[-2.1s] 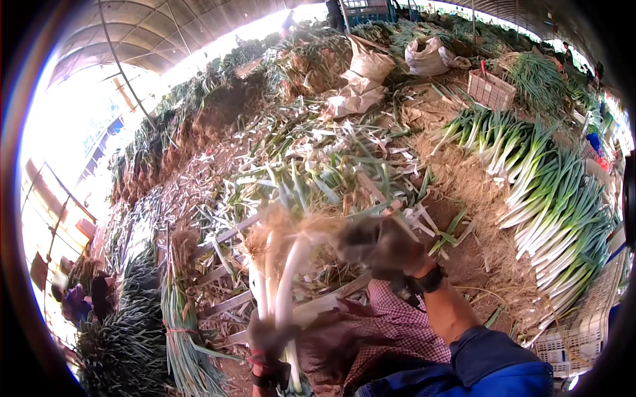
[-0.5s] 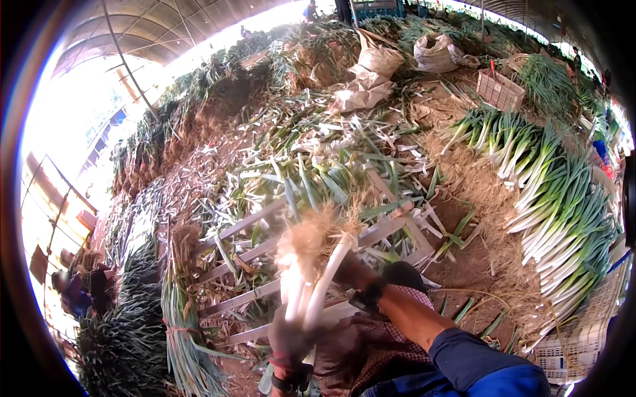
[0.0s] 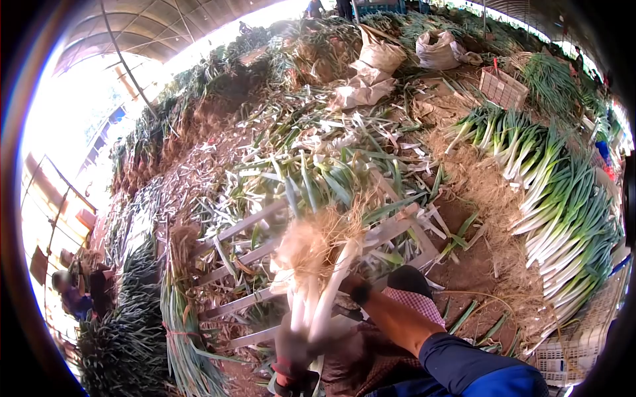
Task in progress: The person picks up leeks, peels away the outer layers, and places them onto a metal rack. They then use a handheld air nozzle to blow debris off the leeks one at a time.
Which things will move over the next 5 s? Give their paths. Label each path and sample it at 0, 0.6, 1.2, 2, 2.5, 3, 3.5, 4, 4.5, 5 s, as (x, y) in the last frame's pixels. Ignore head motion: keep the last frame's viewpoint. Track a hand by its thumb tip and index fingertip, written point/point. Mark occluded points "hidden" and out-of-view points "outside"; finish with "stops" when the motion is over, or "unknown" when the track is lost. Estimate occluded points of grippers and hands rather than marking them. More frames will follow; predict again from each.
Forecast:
bunch of white-stemmed leeks: (309, 313) (299, 306) (305, 314) (309, 313) (273, 332) (269, 331) (288, 329) (303, 329) (299, 328) (285, 335)
left hand: (326, 332)/(309, 309) (325, 329)/(305, 307) (319, 341)/(296, 320) (314, 334)/(291, 319) (281, 352)/(258, 336) (277, 348)/(252, 337) (293, 345)/(264, 335) (307, 342)/(280, 330) (302, 344)/(273, 328) (296, 349)/(264, 334)
right hand: (325, 277)/(320, 266) (330, 253)/(324, 246) (343, 271)/(340, 263) (351, 237)/(352, 230) (401, 174)/(403, 172) (302, 146)/(303, 138) (291, 206)/(293, 206) (305, 287)/(288, 270) (320, 236)/(323, 233) (354, 177)/(354, 169)

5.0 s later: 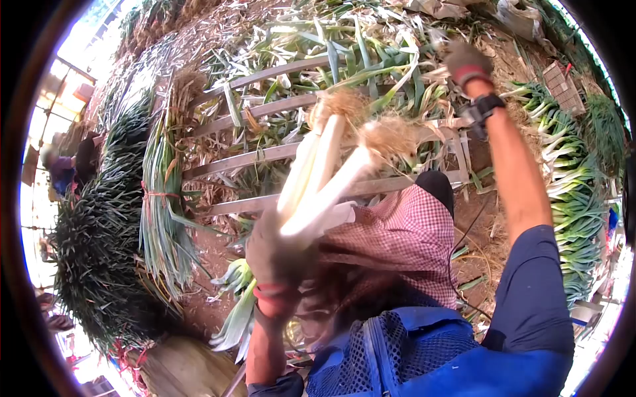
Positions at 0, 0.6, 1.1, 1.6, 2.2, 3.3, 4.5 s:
bunch of white-stemmed leeks: (303, 206) (262, 222) (259, 214) (257, 206) (277, 198) (312, 242) (337, 220)
left hand: (310, 230)/(276, 200) (286, 247)/(267, 222) unknown
right hand: (439, 56)/(439, 50) (333, 196)/(318, 197) unknown

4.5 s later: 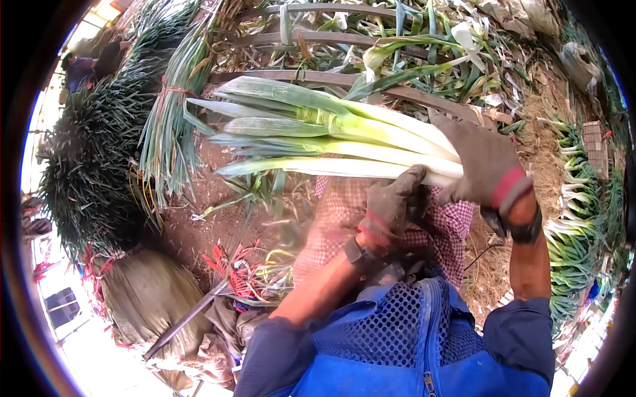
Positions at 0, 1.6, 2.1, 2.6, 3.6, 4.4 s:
bunch of white-stemmed leeks: (383, 144) (368, 111) (370, 106) (391, 116) (603, 287) (530, 342)
left hand: (419, 166)/(425, 174) (283, 137)/(288, 143) (248, 207)/(256, 210) (395, 173)/(389, 150) (587, 300)/(587, 272) (472, 138)/(470, 139)
right hand: (440, 190)/(440, 123) (451, 170)/(445, 125) (450, 173)/(442, 130) (440, 172)/(430, 132) (565, 282)/(586, 283) (489, 288)/(483, 289)

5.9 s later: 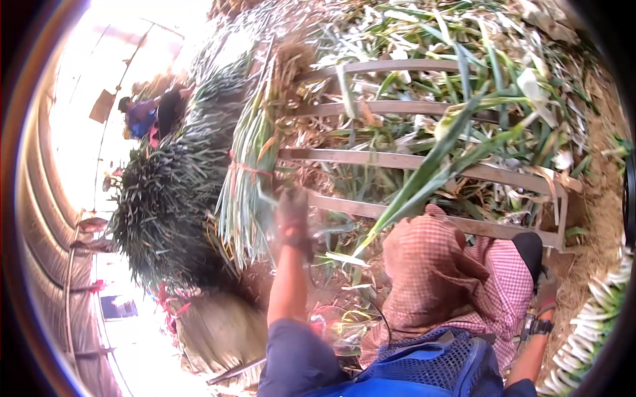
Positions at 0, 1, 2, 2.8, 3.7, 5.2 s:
leek bundle tied with red string: (255, 149) (279, 141) (339, 156) (342, 153) (379, 156) (386, 159)
left hand: (302, 189)/(297, 189) (286, 164)/(287, 163) (297, 165)/(292, 159) (309, 142)/(314, 141) (342, 148)/(341, 144) (395, 229)/(361, 185)
right hand: (541, 270)/(537, 263) (537, 269)/(536, 264) (538, 268)/(536, 260) (540, 268)/(537, 257) (536, 270)/(537, 261) (485, 308)/(487, 306)

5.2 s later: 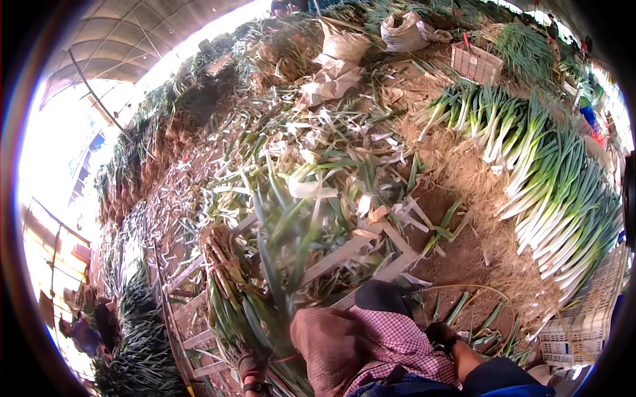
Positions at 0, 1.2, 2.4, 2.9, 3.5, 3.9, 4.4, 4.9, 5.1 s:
leek bundle tied with red string: (243, 313) (240, 303) (236, 309) (245, 318) (256, 337) (253, 326) (250, 324) (242, 323) (247, 321)
air nozzle with orange hose: hidden hidden hidden (462, 261) (303, 337) (316, 354) (334, 316) stops
left hand: (272, 351)/(234, 338) (271, 349)/(236, 337) (264, 350)/(242, 341) (269, 348)/(234, 335) (265, 368)/(256, 359) (260, 360)/(259, 358) (264, 363)/(259, 358) (246, 354)/(246, 348) (257, 359)/(256, 356)
right hand: (427, 338)/(428, 334) (426, 333)/(424, 334) (415, 296)/(419, 292) (469, 273)/(470, 277) (339, 354)/(336, 345) (366, 372)/(366, 364) (387, 339)/(388, 333) (388, 344)/(388, 334) (388, 347)/(387, 333)

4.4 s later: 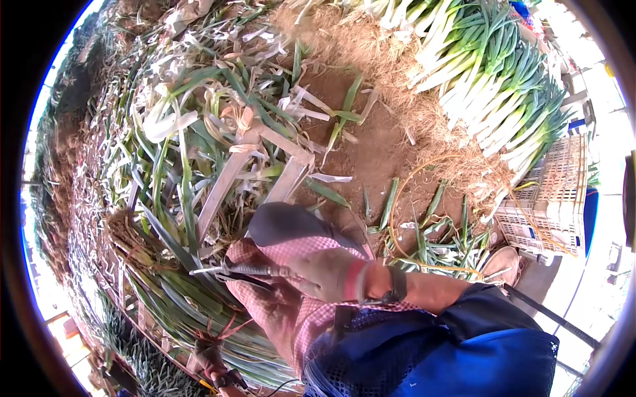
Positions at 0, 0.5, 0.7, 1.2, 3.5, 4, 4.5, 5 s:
leek bundle tied with red string: (184, 303) (179, 304) (179, 302) (175, 304) (171, 300) (164, 298) (167, 283) (167, 283)
air nozzle with orange hose: (234, 271) (239, 268) (237, 267) (247, 281) stops
left hand: (218, 336)/(210, 334) (201, 332)/(197, 327) (210, 335)/(208, 333) (211, 335)/(203, 328) (216, 339)/(207, 333) (210, 328)/(205, 323) (161, 257)/(160, 254) (243, 191)/(230, 185)
right hand: (301, 284)/(301, 274) (305, 289)/(300, 275) (307, 294)/(300, 275) (313, 260)/(312, 248) (367, 243)/(365, 244) (383, 257)/(385, 261) (319, 160)/(322, 147) (288, 160)/(300, 139)

